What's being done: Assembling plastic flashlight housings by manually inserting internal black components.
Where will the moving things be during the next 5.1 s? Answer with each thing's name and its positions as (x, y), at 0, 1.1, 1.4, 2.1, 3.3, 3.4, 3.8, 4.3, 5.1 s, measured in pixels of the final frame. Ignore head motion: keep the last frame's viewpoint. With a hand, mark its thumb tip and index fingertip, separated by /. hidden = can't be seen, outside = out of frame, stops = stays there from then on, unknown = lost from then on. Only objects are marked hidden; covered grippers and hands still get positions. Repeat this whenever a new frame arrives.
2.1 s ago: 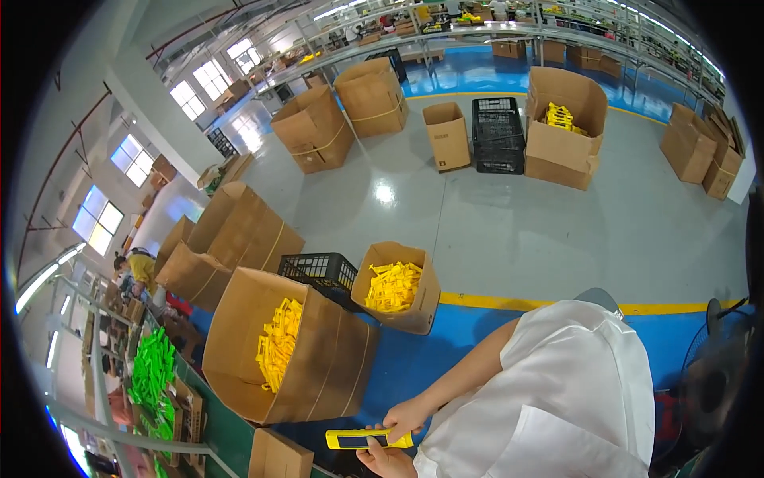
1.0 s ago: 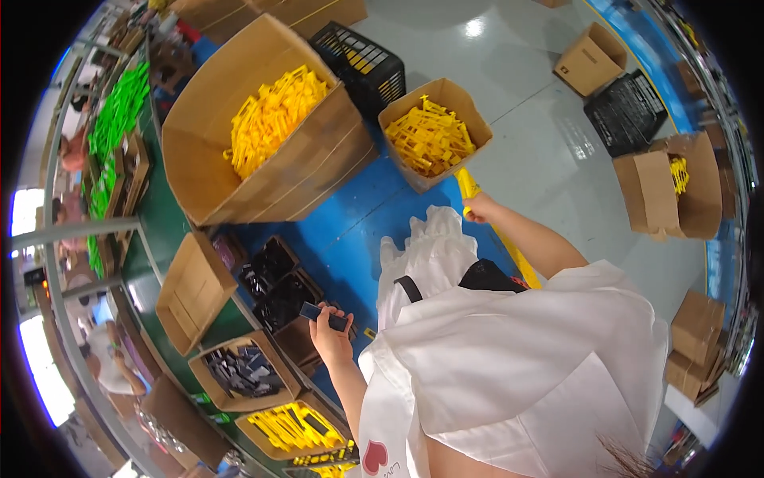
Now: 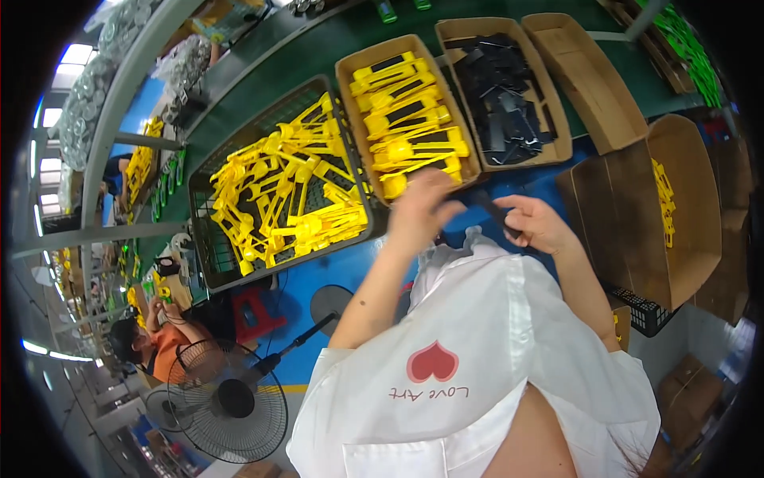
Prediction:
black rectangular panel: (498, 215) (460, 116) (447, 127) (359, 173) (417, 170) (420, 168) (423, 167) (442, 163) (436, 154)
yellow flashlight housing: hidden (391, 142) (426, 157) (398, 181) (402, 182) (403, 180) (415, 172) (429, 164) (421, 154)
left hand: (446, 201)/(442, 184) (387, 145)/(392, 135) (426, 159)/(418, 136) (356, 189)/(368, 190) (379, 192)/(384, 185) (381, 187)/(387, 182) (391, 179)/(397, 175) (432, 158)/(418, 163) (333, 143)/(327, 148)
right hand: (508, 219)/(495, 207) (478, 114)/(483, 116) (462, 109)/(467, 118) (350, 147)/(367, 156) (424, 159)/(432, 159) (427, 157)/(436, 156) (437, 153)/(460, 137) (436, 177)/(456, 147) (489, 144)/(502, 143)

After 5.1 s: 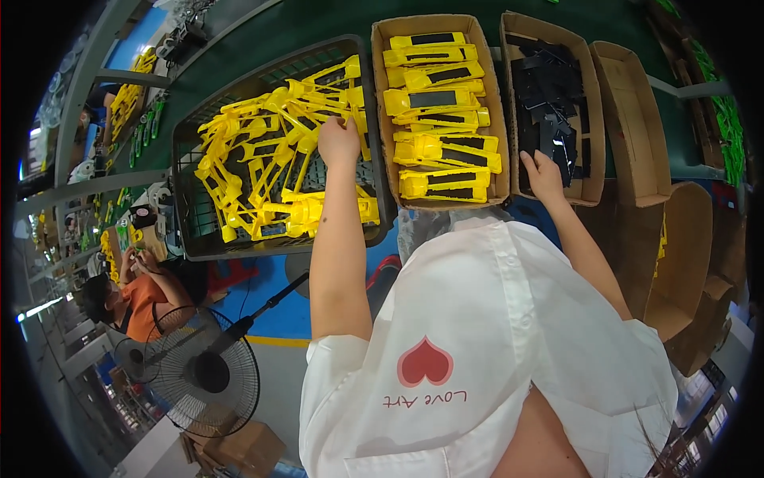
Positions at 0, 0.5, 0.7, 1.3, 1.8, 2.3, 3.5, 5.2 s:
yellow flashlight housing: hidden hidden (323, 87) (345, 188) (390, 89) (448, 114) (446, 158) (480, 125)
black rectangular panel: hidden hidden hidden (534, 137) (500, 146) (485, 140) (461, 156) (491, 125)
left hand: (351, 115)/(343, 119) (323, 104)/(320, 109) (350, 93)/(335, 99) (321, 141)/(335, 122) (384, 138)/(383, 124) (415, 148)/(432, 142) (417, 163)/(420, 157) (477, 128)/(473, 125)
right hand: (520, 160)/(532, 162) (527, 155)/(540, 164) (522, 157)/(536, 164) (528, 142)/(531, 136) (508, 145)/(506, 138) (506, 137)/(502, 142) (486, 152)/(494, 162) (546, 150)/(565, 150)

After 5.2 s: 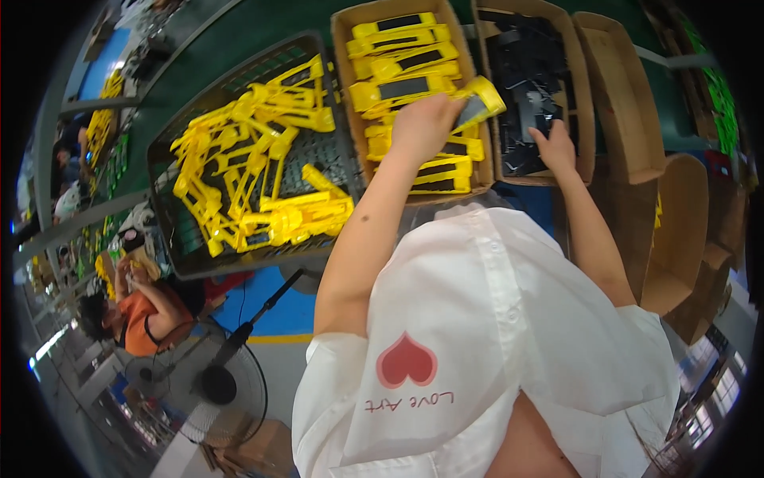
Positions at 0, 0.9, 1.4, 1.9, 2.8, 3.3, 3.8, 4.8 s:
yellow flashlight housing: (454, 115) (434, 137) (434, 137) (434, 137) (434, 137) (434, 137) (434, 137) hidden
black rectangular panel: (467, 111) (446, 133) (446, 133) (446, 133) (446, 133) (446, 133) (446, 133) hidden
yellow flashlight housing: hidden (259, 153) (382, 162) (414, 155) (442, 163) (440, 168) (454, 151) (425, 137)
black rectangular panel: hidden hidden (536, 114) (528, 105) (460, 161) (451, 162) (465, 151) (443, 132)
left hand: (452, 114)/(448, 111) (239, 142)/(255, 128) (378, 119)/(421, 102) (410, 134)/(425, 135) (416, 168)/(421, 161) (415, 173)/(418, 165) (454, 160)/(443, 155) (342, 198)/(336, 181)
right hand: (530, 128)/(550, 125) (538, 126)/(556, 124) (522, 128)/(541, 115) (530, 122)/(536, 123) (486, 155)/(489, 161) (479, 150)/(501, 140) (461, 161)/(480, 141) (532, 116)/(538, 97)

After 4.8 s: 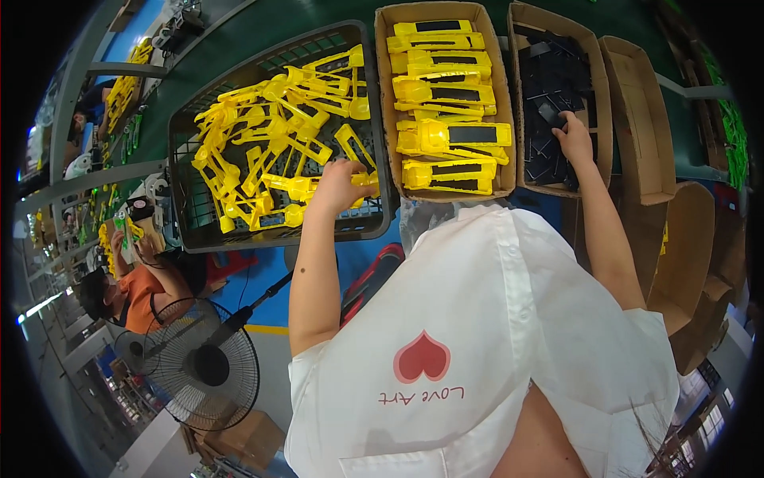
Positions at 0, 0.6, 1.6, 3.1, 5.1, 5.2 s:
yellow flashlight housing: (334, 184) (314, 178) (443, 117) (460, 158) (429, 44) (428, 45)
black rectangular panel: (552, 116) (575, 126) (508, 146) (478, 156) (431, 48) (431, 47)
left hand: (366, 188)/(362, 171) (291, 187)/(289, 185) (418, 168)/(439, 182) (430, 165)/(434, 158) (431, 71)/(407, 59) (427, 69)/(405, 54)
right hand: (554, 131)/(562, 114) (567, 125)/(574, 124) (528, 135)/(520, 133) (496, 156)/(499, 157) (489, 161)/(495, 161) (490, 162)/(496, 162)

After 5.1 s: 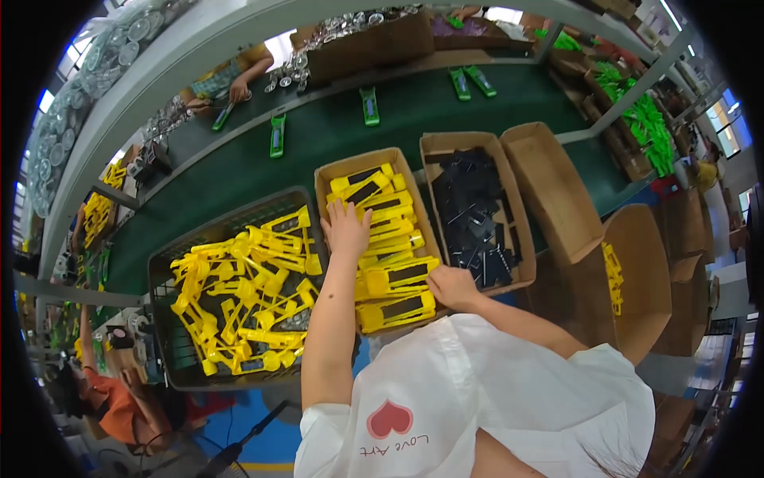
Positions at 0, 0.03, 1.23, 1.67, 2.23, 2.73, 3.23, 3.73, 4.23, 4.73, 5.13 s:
bunch of yellow housings: hidden hidden (199, 303) (308, 294) hidden hidden hidden hidden hidden hidden hidden
bunch of yellow housings: hidden hidden hidden (209, 266) (243, 287) (305, 279) hidden hidden hidden hidden hidden
bunch of yellow housings: hidden hidden hidden hidden hidden (235, 279) (278, 291) (292, 293) hidden hidden hidden
yellow flashlight housing: hidden hidden hidden hidden hidden hidden hidden (283, 290) (326, 267) (497, 244) (500, 249)
left hand: (367, 211)/(347, 202) (364, 211)/(344, 199) (215, 322)/(199, 322) (231, 277)/(218, 277) (249, 294)/(242, 280) (218, 283)/(216, 292) (275, 311)/(260, 301) (288, 304)/(274, 291) (297, 300)/(289, 289) (466, 264)/(461, 247) (470, 273)/(450, 252)
right hand: (429, 280)/(435, 279) (430, 281)/(436, 279) (443, 268)/(446, 267) (445, 268)/(449, 268) (442, 270)/(447, 271) (440, 269)/(445, 270) (436, 272)/(441, 271) (431, 283)/(433, 280) (455, 273)/(448, 270) (543, 235)/(530, 240) (538, 232)/(534, 242)

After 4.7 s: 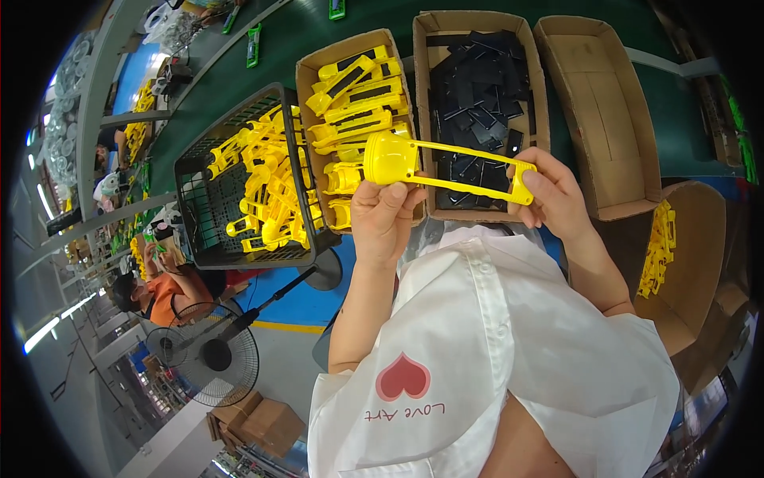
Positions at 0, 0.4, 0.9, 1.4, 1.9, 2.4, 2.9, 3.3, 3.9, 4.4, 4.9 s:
yellow flashlight housing: (448, 168) (467, 174) (334, 163) (346, 159) (392, 146) (349, 143) (344, 148) (353, 150) (369, 153) (375, 141) (352, 149)
black rectangular panel: hidden hidden hidden (503, 146) (410, 180) (390, 163) (373, 166) (382, 171) (388, 175) (397, 178) (406, 181)
left hand: (394, 188)/(395, 166) (418, 195)/(398, 166) (339, 194)/(349, 191) (346, 194)/(350, 180) (367, 184)/(386, 170) (346, 183)/(363, 162) (336, 188)/(354, 171) (340, 190)/(357, 176) (348, 193)/(364, 178) (362, 182)/(365, 165) (339, 181)/(348, 168)
right hand: (526, 172)/(510, 172) (532, 164)/(525, 176) (484, 123)/(494, 115) (511, 156)/(518, 150) (418, 193)/(423, 186) (391, 166)/(396, 148) (420, 163)/(417, 160) (408, 171)/(403, 168) (414, 170)/(414, 173) (392, 202)/(408, 200) (414, 184)/(425, 189)

